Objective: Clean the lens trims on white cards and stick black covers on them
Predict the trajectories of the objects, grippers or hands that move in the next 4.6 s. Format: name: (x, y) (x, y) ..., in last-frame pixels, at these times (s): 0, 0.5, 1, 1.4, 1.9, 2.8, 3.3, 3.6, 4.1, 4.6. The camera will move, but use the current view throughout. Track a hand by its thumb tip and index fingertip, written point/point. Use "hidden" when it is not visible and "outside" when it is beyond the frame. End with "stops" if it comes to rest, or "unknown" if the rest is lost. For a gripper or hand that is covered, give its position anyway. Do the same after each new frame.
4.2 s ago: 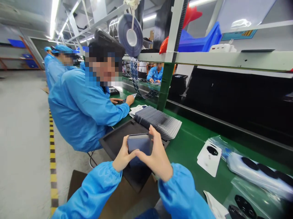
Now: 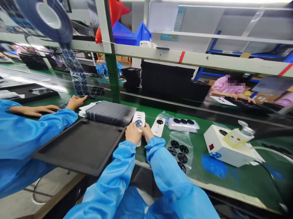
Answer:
white card with lens trim: hidden (136, 131) (152, 136) (166, 172) (171, 175) (172, 180) (174, 180) (173, 180) (172, 184) (171, 183)
blue protective film: hidden (138, 122) (151, 130) (169, 157) (173, 163) (176, 169) (178, 171) (177, 172) (176, 171) (174, 173)
left hand: (140, 129)/(137, 124) (141, 129)/(137, 122) (158, 141)/(140, 124) (167, 158)/(161, 141) (174, 171)/(170, 149) (177, 176)/(171, 152) (177, 182)/(176, 156) (175, 184)/(176, 158) (175, 183)/(173, 157) (175, 180)/(170, 155)
right hand: (139, 124)/(139, 123) (149, 138)/(148, 132) (154, 153)/(153, 144) (171, 183)/(165, 178) (178, 172)/(176, 161) (178, 176)/(175, 166) (182, 167)/(184, 167) (183, 168)/(185, 170) (179, 166)/(181, 170) (179, 178)/(179, 182)

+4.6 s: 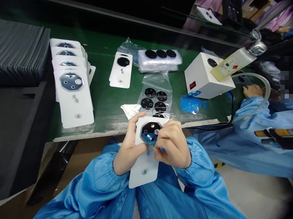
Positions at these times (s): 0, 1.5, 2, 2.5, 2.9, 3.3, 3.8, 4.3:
white card with lens trim: (147, 151) (225, 166) (222, 166) (218, 167) (181, 163) (174, 163) (173, 164) (110, 141)
left hand: (152, 144)/(144, 114) (235, 155)/(228, 120) unknown

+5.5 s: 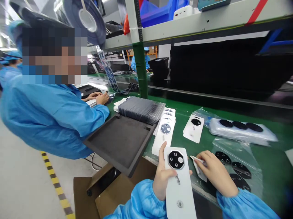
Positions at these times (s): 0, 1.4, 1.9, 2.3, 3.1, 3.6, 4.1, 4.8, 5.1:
white card with lens trim: (179, 182) outside outside outside (218, 218) (218, 215) (219, 214) (219, 211) (216, 211)
white wiping cloth: (199, 168) (254, 203) hidden outside (249, 217) outside outside (233, 215) (226, 210)
left hand: (180, 173)/(165, 143) outside/(238, 211) outside outside/(246, 207) (220, 214)/(236, 200) (224, 208)/(236, 196) (225, 208)/(232, 193) (214, 188)/(227, 184) (208, 181)/(219, 176)
right hand: (195, 158)/(198, 162) (249, 208)/(239, 197) unknown

